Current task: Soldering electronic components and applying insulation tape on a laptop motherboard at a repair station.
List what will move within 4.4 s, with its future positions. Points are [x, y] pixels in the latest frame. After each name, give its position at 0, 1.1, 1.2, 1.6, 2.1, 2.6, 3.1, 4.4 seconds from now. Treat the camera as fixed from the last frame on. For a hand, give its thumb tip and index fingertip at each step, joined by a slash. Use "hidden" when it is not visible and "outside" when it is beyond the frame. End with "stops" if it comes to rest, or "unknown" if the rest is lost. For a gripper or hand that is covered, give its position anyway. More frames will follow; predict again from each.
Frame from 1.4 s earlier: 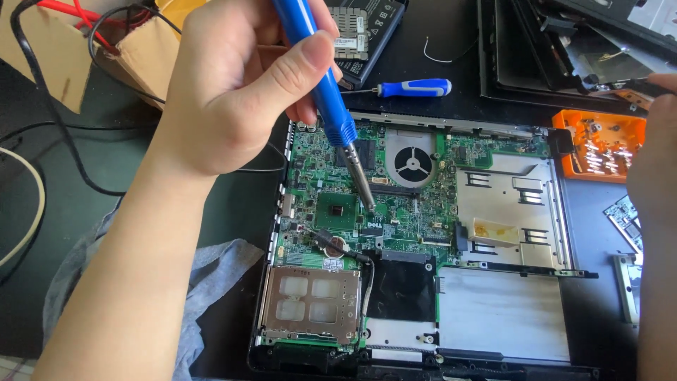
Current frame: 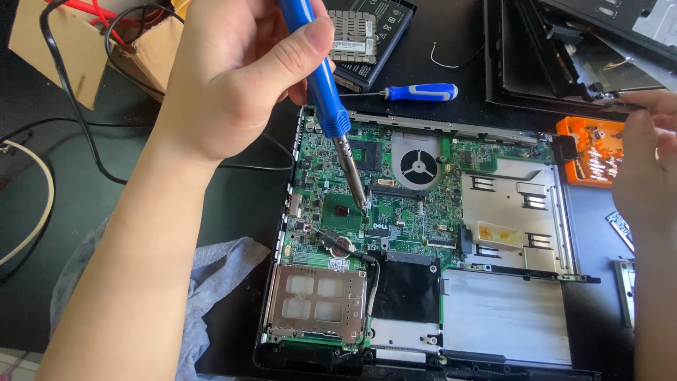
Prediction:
blue soldering iron: [326, 101] [338, 81] [342, 82] [340, 84] [337, 81] [336, 86] [333, 86] [323, 85]
strip of black insulation tape: [618, 103] [538, 139] [533, 140] [527, 148] [519, 150] [514, 150] [511, 151] [504, 153]
left hand: [325, 34]/[321, 35] [337, 35]/outside [338, 31]/outside [333, 26]/outside [331, 32]/[326, 3] [328, 38]/[327, 1] [323, 29]/[326, 2] outside
right hand: [639, 108]/[625, 96] [561, 140]/[548, 131] [554, 140]/[544, 134] [535, 154]/[534, 145] [525, 159]/[522, 147] [525, 160]/[517, 150] [523, 161]/[515, 151] [517, 163]/[511, 152]

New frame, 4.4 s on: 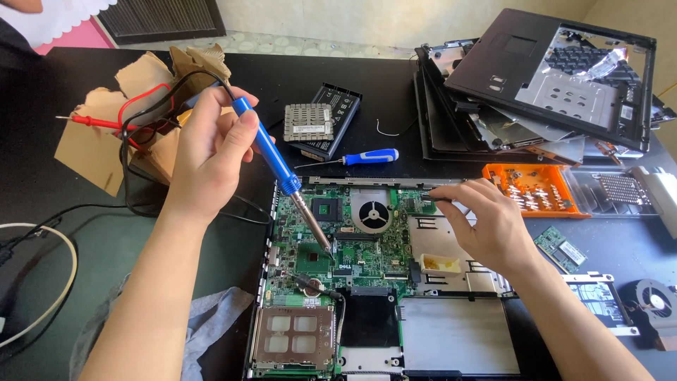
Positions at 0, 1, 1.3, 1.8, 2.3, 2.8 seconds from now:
blue soldering iron: [277, 166] [273, 167] [275, 167] [275, 169] [221, 136] [163, 79]
strip of black insulation tape: [427, 197] [435, 226] [435, 226] [435, 226] [435, 226] hidden
left hand: [250, 113]/[255, 107] [251, 118]/[263, 118] [252, 117]/[265, 120] [253, 118]/[263, 123] [158, 84]/[195, 99] [78, 78]/[121, 79]
right hand: [441, 204]/[435, 196] [454, 207]/[451, 200] [462, 198]/[458, 192] [454, 204]/[449, 195] [442, 209]/[439, 200] [433, 224]/[430, 206]

